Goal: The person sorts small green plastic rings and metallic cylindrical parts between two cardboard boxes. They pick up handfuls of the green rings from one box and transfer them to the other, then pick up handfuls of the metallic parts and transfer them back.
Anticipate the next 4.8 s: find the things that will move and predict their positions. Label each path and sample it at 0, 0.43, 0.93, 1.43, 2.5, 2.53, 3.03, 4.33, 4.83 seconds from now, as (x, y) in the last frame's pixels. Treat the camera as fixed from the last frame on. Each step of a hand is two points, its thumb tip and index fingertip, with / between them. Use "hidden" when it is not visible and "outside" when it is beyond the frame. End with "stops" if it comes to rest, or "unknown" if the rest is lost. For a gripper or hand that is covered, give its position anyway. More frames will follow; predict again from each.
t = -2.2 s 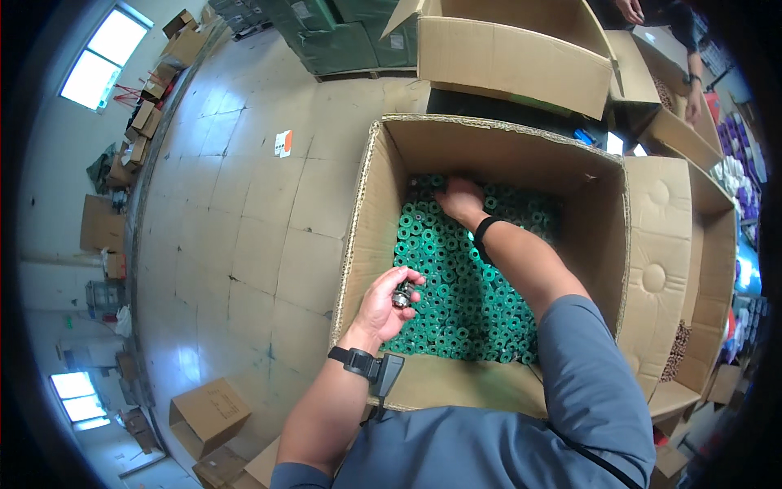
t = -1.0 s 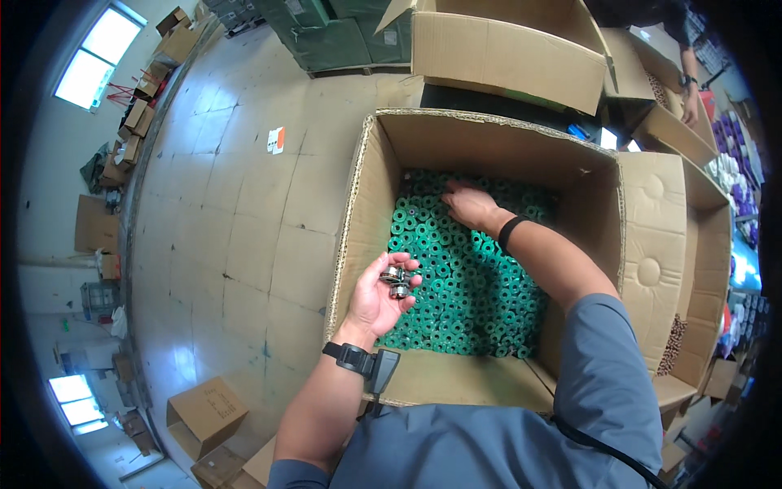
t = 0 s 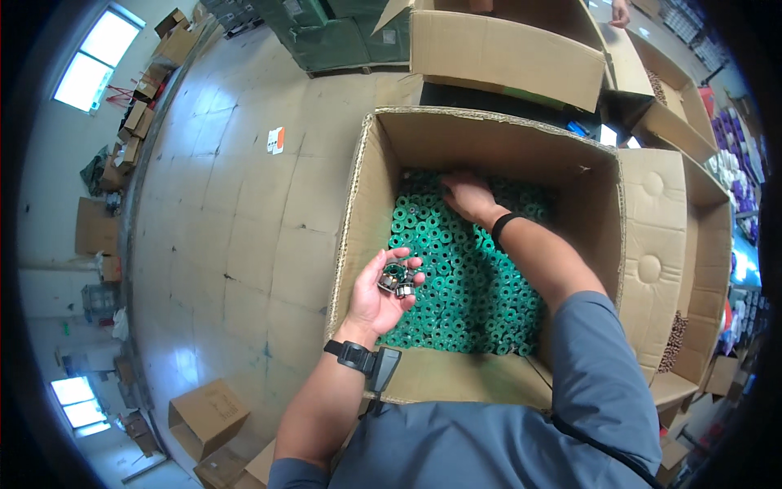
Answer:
handful of green-and-metal ring parts: (396, 279) (392, 280) (400, 282) (400, 279) (399, 277) (401, 278) (401, 281) (400, 277) (417, 273)
left hand: (377, 250)/(404, 251) (368, 248)/(398, 247) (389, 261)/(403, 254) (393, 262)/(406, 247) (380, 254)/(404, 240) (381, 256)/(405, 244) (388, 271)/(408, 256) (384, 256)/(410, 244) (401, 261)/(422, 250)
right hand: (446, 198)/(443, 182) (415, 194)/(417, 180) (426, 197)/(434, 177) (424, 190)/(431, 175) (414, 222)/(417, 214) (412, 213)/(416, 207) (408, 183)/(418, 177) (427, 187)/(428, 177) (430, 196)/(426, 177)

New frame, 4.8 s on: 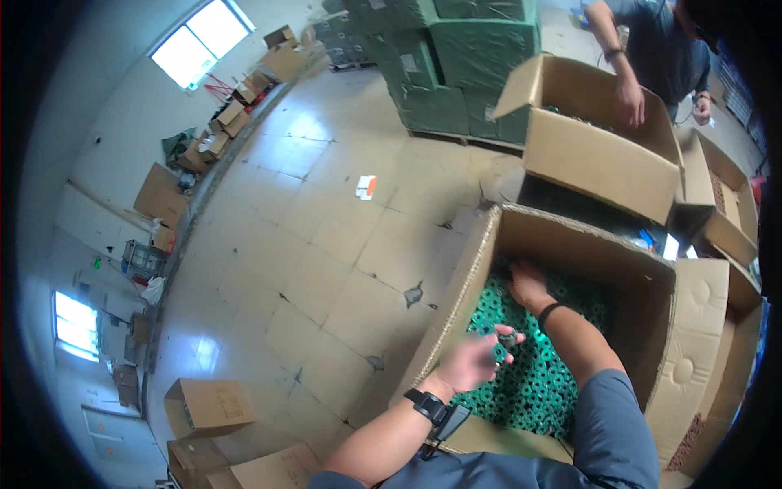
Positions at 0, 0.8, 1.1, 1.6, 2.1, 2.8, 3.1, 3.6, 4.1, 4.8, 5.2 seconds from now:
handful of green-and-metal ring parts: (501, 348) (513, 355) (502, 358) (496, 416) outside outside hidden hidden (682, 451) stops
green-and-metal ring part: hidden (622, 368) outside hidden hidden (686, 399) hidden hidden hidden hidden hidden
green-and-metal ring part: hidden hidden hidden hidden hidden hidden hidden (689, 461) (690, 399) hidden hidden
left hand: (491, 336)/(508, 330) (513, 335)/(526, 334) (507, 335)/(521, 338) (495, 399)/(528, 393) outside/(619, 484) outside unknown
right hand: (513, 282)/(513, 264) (632, 367)/(626, 352) outside unknown

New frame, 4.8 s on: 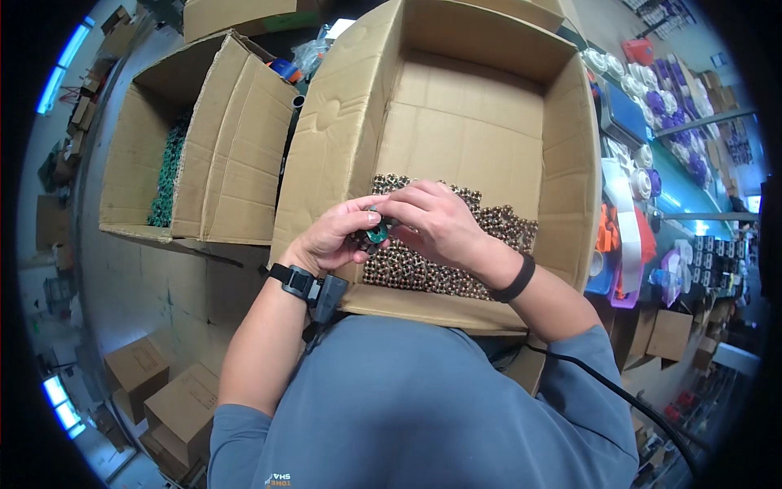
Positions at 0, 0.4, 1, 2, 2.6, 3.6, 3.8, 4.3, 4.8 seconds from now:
left hand: (375, 215)/(397, 198) (375, 213)/(398, 197) (379, 217)/(395, 200) (371, 197)/(395, 194) (369, 194)/(397, 207) (374, 203)/(394, 198) (372, 199)/(395, 197) (367, 194)/(395, 193) (364, 190)/(395, 194)
right hand: (400, 229)/(387, 211) (477, 175)/(478, 167) (470, 190)/(472, 174) (501, 197)/(501, 187) (408, 215)/(403, 178) (510, 197)/(512, 191) (510, 197)/(509, 189) (395, 240)/(372, 221) (466, 177)/(465, 164)

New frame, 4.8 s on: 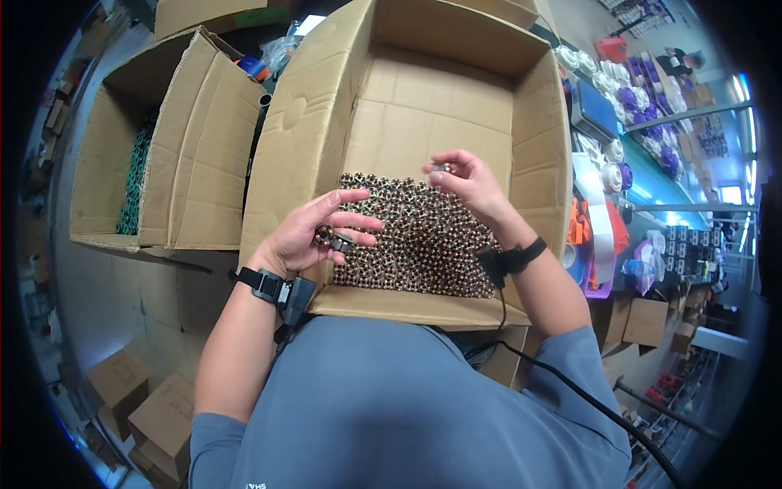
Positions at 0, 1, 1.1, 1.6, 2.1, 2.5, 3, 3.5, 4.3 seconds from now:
green-and-metal ring part: hidden hidden hidden (470, 173) (497, 203) hidden hidden hidden hidden
green-and-metal ring part: hidden hidden hidden hidden (330, 233) (353, 223) (419, 169) hidden hidden
left hand: (333, 190)/(364, 193) (345, 226)/(364, 189) (340, 227)/(362, 189) (348, 213)/(365, 193) (344, 208)/(364, 192) (351, 206)/(366, 194) (335, 190)/(361, 187) (337, 191)/(362, 188) (328, 212)/(351, 203)
right hand: (437, 174)/(435, 161) (378, 230)/(374, 206) (351, 249)/(342, 222) (463, 182)/(466, 166) (500, 206)/(502, 204) (414, 204)/(413, 181) (416, 178)/(416, 157) (505, 200)/(504, 198) (449, 239)/(442, 221)

